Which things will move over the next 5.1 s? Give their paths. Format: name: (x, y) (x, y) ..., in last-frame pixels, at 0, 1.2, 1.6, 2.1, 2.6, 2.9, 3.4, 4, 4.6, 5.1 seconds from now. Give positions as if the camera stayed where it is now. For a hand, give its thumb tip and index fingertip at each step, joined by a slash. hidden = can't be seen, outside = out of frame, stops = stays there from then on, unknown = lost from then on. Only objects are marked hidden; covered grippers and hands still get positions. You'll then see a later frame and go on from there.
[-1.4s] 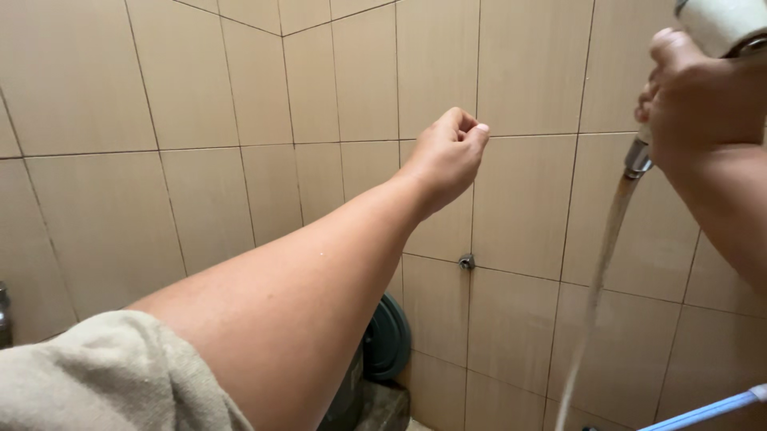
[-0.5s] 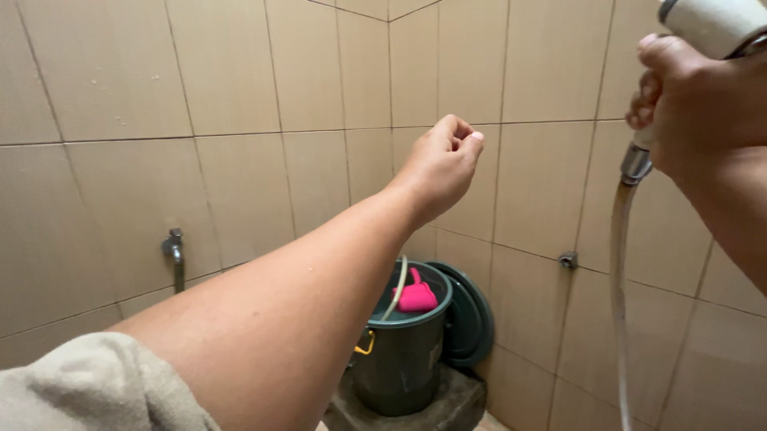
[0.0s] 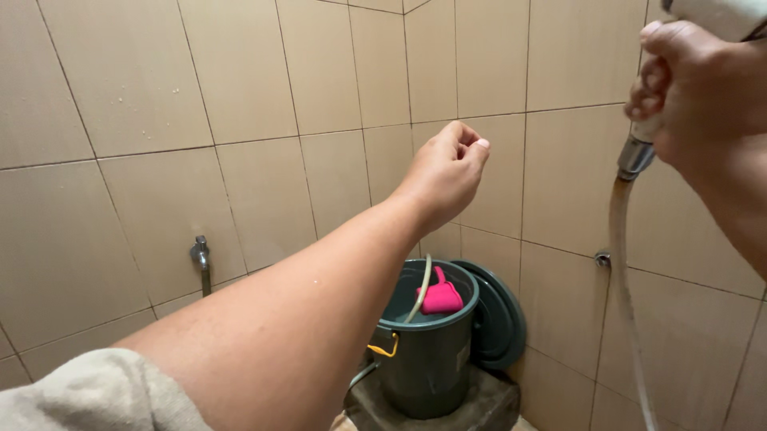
white handheld bidet sprayer: (677, 66) (438, 159) (426, 157) (499, 139) (445, 165) (418, 196) (387, 235) (353, 280) (393, 311) (426, 408)
left hand: (484, 142)/(478, 149) (329, 167)/(324, 170) (264, 195)/(261, 201) (265, 181)/(263, 190) (310, 185)/(305, 191) (306, 208)/(303, 215) (280, 239)/(282, 248) (219, 286)/(229, 286) (245, 316)/(263, 319) (248, 355)/(267, 359)
right hand: (656, 33)/(660, 59) (406, 149)/(420, 156) (398, 145)/(405, 156) (498, 91)/(509, 121) (420, 151)/(431, 168) (392, 181)/(413, 198) (354, 228)/(372, 233) (320, 296)/(335, 297) (373, 331)/(377, 328) outside/(427, 427)

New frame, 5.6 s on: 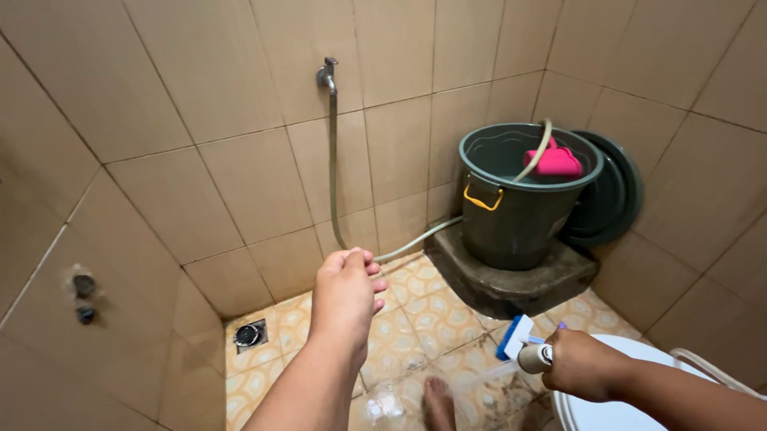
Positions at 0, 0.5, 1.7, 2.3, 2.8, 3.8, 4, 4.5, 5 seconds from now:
white handheld bidet sprayer: (538, 358) (511, 306) (543, 208) (557, 150) (672, 151) outside outside outside outside
left hand: (357, 251)/(374, 258) (418, 231)/(429, 239) (493, 227)/(499, 231) (536, 156)/(540, 162) (651, 138)/(667, 122) outside outside outside outside
right hand: (554, 381)/(555, 376) (519, 330)/(524, 324) (548, 228)/(565, 232) (559, 163)/(567, 168) (642, 154)/(657, 157) outside outside outside outside

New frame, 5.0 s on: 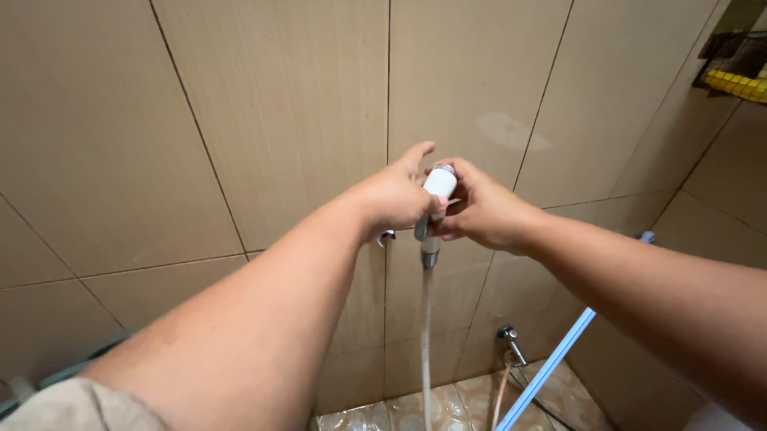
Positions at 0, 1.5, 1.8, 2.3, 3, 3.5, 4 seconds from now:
white handheld bidet sprayer: (435, 206) (600, 308) (617, 318) (637, 340) (613, 327) (576, 274) (437, 219)
blue long-handled scrub brush: (554, 362) (554, 362) (554, 362) (546, 348) (512, 326) (427, 319) (330, 286)
left hand: (443, 204)/(427, 147) (547, 301)/(542, 306) (554, 324)/(544, 318) (574, 349)/(548, 327) (534, 321)/(521, 327) (450, 304)/(440, 311) (370, 169)/(357, 189)
right hand: (433, 230)/(421, 174) (601, 311)/(615, 290) (622, 320)/(634, 307) (646, 340)/(654, 329) (622, 331)/(630, 316) (573, 280)/(603, 252) (425, 221)/(435, 199)

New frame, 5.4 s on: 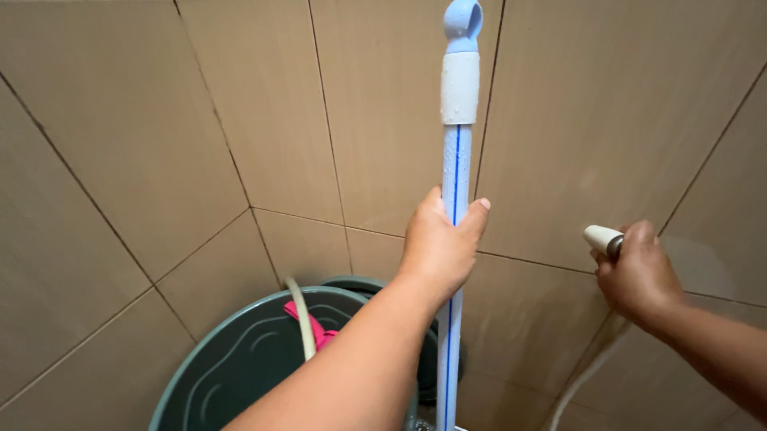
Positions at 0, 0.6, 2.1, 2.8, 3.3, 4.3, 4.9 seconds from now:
white handheld bidet sprayer: (606, 245) (613, 255) (619, 271) (613, 303) (635, 300) (680, 362) (655, 296)
blue long-handled scrub brush: (453, 287) (454, 295) (480, 315) (483, 323) (559, 361) (614, 380) (608, 367)
left hand: (483, 202)/(467, 215) (485, 214)/(469, 222) (508, 238)/(494, 242) (513, 242)/(498, 247) (613, 330)/(606, 291) (713, 345)/(663, 291) (671, 330)/(660, 301)
right hand: (603, 257)/(626, 240) (600, 268)/(633, 248) (612, 283)/(638, 266) (609, 314)/(618, 281) (654, 307)/(625, 290) (692, 339)/(655, 326) (697, 232)/(679, 253)

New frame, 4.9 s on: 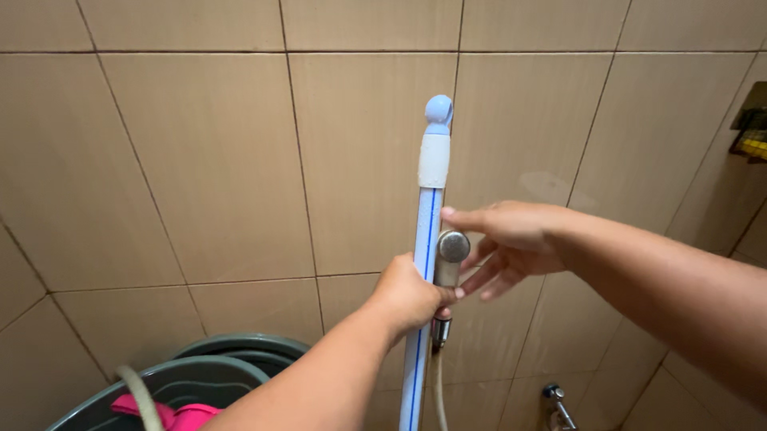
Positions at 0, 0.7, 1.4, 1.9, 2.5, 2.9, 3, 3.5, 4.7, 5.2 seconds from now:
white handheld bidet sprayer: (448, 273) (489, 298) (443, 291) (458, 290) (464, 297) (468, 317) (471, 320) (459, 298) (454, 285) (448, 282)
blue long-handled scrub brush: (418, 329) (399, 345) (361, 360) (359, 361) (354, 366) (352, 367) (352, 366) (347, 368) (335, 379) (329, 379)
left hand: (461, 293)/(453, 275) (431, 298)/(420, 275) (388, 303)/(382, 290) (384, 303)/(376, 290) (380, 305)/(371, 292) (379, 307)/(371, 295) (379, 308)/(371, 295) (375, 308)/(367, 295) (360, 315)/(351, 301) (351, 313)/(343, 301)
right hand: (453, 221)/(455, 239) (475, 274)/(479, 270) (448, 297)/(431, 279) (455, 298)/(448, 271) (458, 289)/(461, 270) (466, 301)/(467, 286) (465, 314)/(473, 299) (461, 303)/(460, 283) (456, 299)/(460, 269) (449, 293)/(463, 273)

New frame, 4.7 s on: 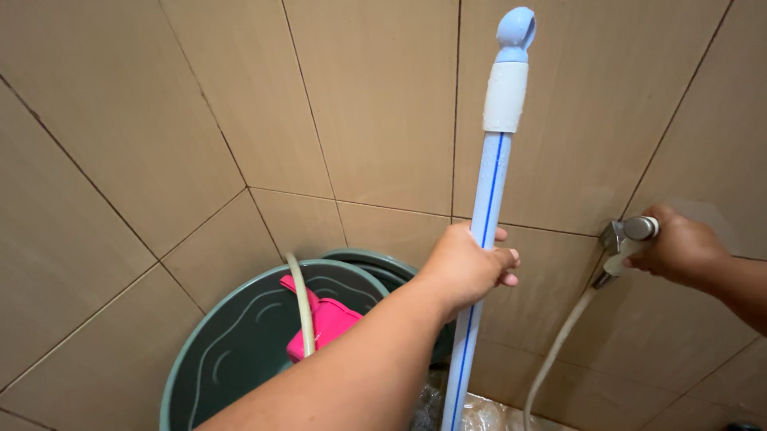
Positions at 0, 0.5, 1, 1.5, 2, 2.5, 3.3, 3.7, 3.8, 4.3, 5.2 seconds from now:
white handheld bidet sprayer: (628, 247) (621, 242) (616, 239) (619, 239) (622, 243) (613, 249) (607, 252) stops
blue long-handled scrub brush: (471, 309) (464, 307) (460, 307) (461, 304) (470, 306) (475, 317) (496, 358) (538, 413) outside outside outside
left hand: (513, 254)/(503, 236) (502, 249)/(493, 234) (499, 247)/(491, 234) (499, 244)/(491, 232) (512, 248)/(505, 236) (521, 258)/(514, 243) (558, 290)/(553, 281) (614, 342)/(604, 329) (633, 372)/(629, 354) outside (356, 426)/(355, 403)
right hand: (627, 263)/(643, 229) (619, 255)/(648, 235) (618, 249)/(639, 226) (609, 258)/(648, 234) (622, 265)/(662, 214) (608, 279)/(640, 214) (602, 348)/(613, 329) (627, 330)/(618, 313) (633, 362)/(613, 342) outside outside

